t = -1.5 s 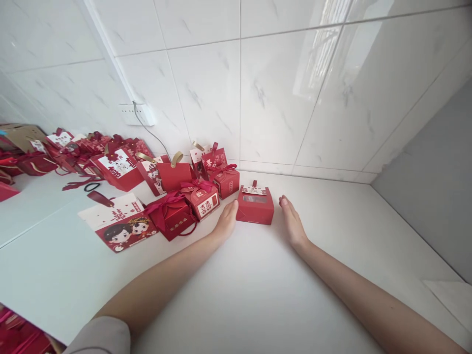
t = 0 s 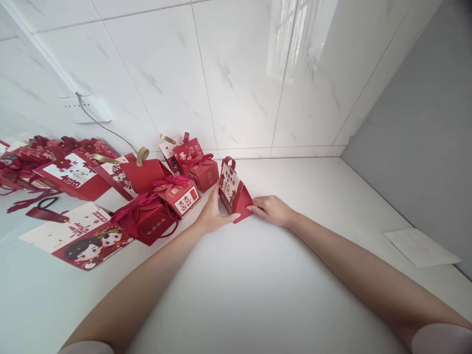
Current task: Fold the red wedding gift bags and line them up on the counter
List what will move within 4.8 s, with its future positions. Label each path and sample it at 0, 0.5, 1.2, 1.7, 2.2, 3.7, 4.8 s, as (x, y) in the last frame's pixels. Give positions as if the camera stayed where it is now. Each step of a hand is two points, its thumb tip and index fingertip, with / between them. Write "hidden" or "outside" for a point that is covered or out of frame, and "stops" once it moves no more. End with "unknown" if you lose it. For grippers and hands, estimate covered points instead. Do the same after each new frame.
left hand: (237, 215)/(220, 179) (233, 216)/(221, 180) (235, 216)/(219, 180) (235, 216)/(220, 180) (236, 217)/(220, 180) (237, 212)/(219, 181) (228, 208)/(230, 182)
right hand: (249, 207)/(252, 213) (249, 210)/(252, 214) (249, 211)/(252, 215) (242, 195)/(248, 197) (245, 202)/(250, 206) (225, 228)/(239, 185) (241, 220)/(238, 184)

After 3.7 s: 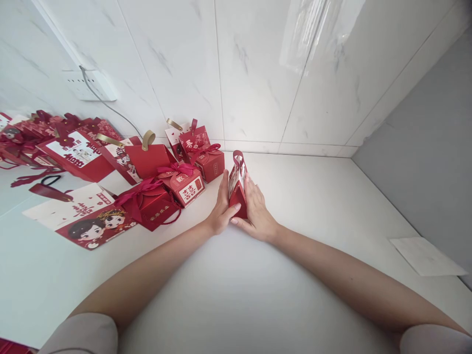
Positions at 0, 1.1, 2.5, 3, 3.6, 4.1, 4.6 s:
red wedding gift bag with clear window and ribbon loop: (237, 192) (240, 192) (239, 186) (233, 192) (237, 184) stops
left hand: (242, 205)/(226, 173) (234, 200)/(237, 174) (215, 180)/(224, 178) (213, 179)/(212, 179) (237, 198)/(230, 200) (237, 201)/(231, 208) (234, 201)/(230, 205)
right hand: (229, 220)/(246, 178) (248, 214)/(246, 177) (258, 187)/(249, 190) (247, 199)/(258, 206) (249, 196)/(254, 203) (251, 192)/(256, 198) (250, 196)/(256, 203)

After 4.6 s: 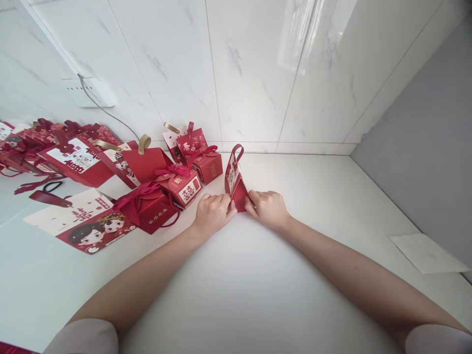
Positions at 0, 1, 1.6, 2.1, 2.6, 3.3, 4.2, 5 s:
red wedding gift bag with clear window and ribbon loop: (236, 184) (236, 183) (236, 184) (237, 184) (234, 179) (235, 187) (233, 194) (237, 185)
left hand: (232, 202)/(228, 207) (227, 198)/(221, 206) (226, 200)/(222, 205) (225, 200)/(223, 204) (230, 206)/(227, 210) (217, 187)/(211, 181) (214, 185)/(217, 184) (234, 199)/(229, 180)
right hand: (247, 197)/(253, 204) (244, 203)/(252, 208) (246, 203)/(251, 208) (244, 204)/(249, 209) (249, 198)/(253, 206) (249, 202)/(252, 210) (242, 215)/(242, 221) (252, 198)/(254, 204)

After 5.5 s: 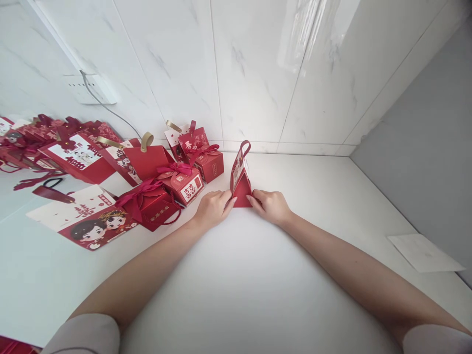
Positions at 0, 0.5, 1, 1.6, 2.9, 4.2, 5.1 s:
red wedding gift bag with clear window and ribbon loop: (241, 183) (242, 182) (242, 175) (241, 178) (241, 185) (242, 195) (235, 208)
left hand: (234, 199)/(229, 202) (229, 196)/(226, 202) (233, 196)/(229, 185) (222, 183)/(227, 186) (229, 190)/(231, 182) (225, 187)/(230, 173) (241, 195)/(238, 187)
right hand: (250, 198)/(257, 205) (251, 198)/(257, 206) (265, 175)/(261, 172) (259, 182)/(249, 186) (254, 193)/(247, 187) (255, 189)/(250, 174) (249, 198)/(244, 186)

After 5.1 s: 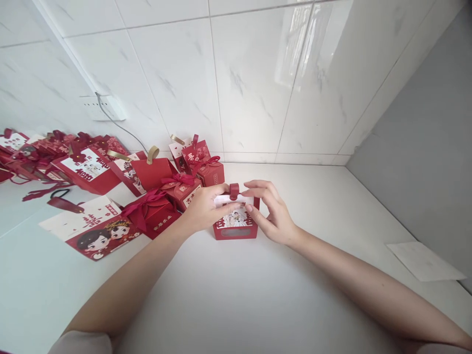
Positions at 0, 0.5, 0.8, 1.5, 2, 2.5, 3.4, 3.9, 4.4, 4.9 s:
red wedding gift bag with clear window and ribbon loop: (236, 216) (237, 218) (240, 222) (240, 225) (241, 227) (237, 201) (237, 191) (237, 187) (237, 193) (240, 195)
left hand: (241, 204)/(239, 196) (241, 204)/(241, 199) (244, 207)/(245, 203) (236, 207)/(236, 205) (237, 206)/(235, 210) (223, 202)/(226, 190) (220, 196)/(228, 192) (220, 198)/(229, 189) (222, 199)/(222, 186) (223, 203)/(224, 190)
right hand: (249, 207)/(244, 195) (246, 210)/(233, 194) (246, 210)/(235, 196) (243, 210)/(246, 208) (247, 209)/(245, 208) (247, 206)/(244, 191) (250, 204)/(245, 189) (248, 215)/(255, 179) (253, 205)/(262, 177) (255, 202)/(258, 180)

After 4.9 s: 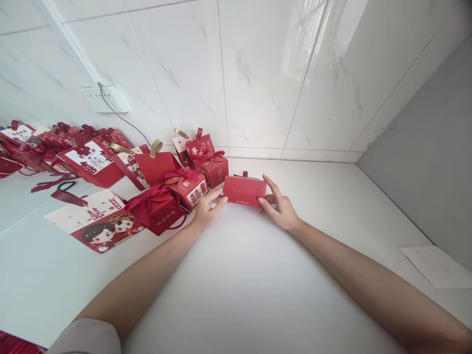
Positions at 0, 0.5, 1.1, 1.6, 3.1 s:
red wedding gift bag with clear window and ribbon loop: (245, 191) (242, 183) (230, 198) (236, 193) (227, 188)
left hand: (227, 199)/(228, 186) (215, 190)/(225, 191) (213, 188)/(220, 179) (220, 192)/(221, 195) (227, 155)/(227, 155)
right hand: (261, 199)/(264, 176) (259, 202)/(259, 178) (252, 216)/(236, 208) (259, 202)/(253, 196) (246, 229)/(241, 229)

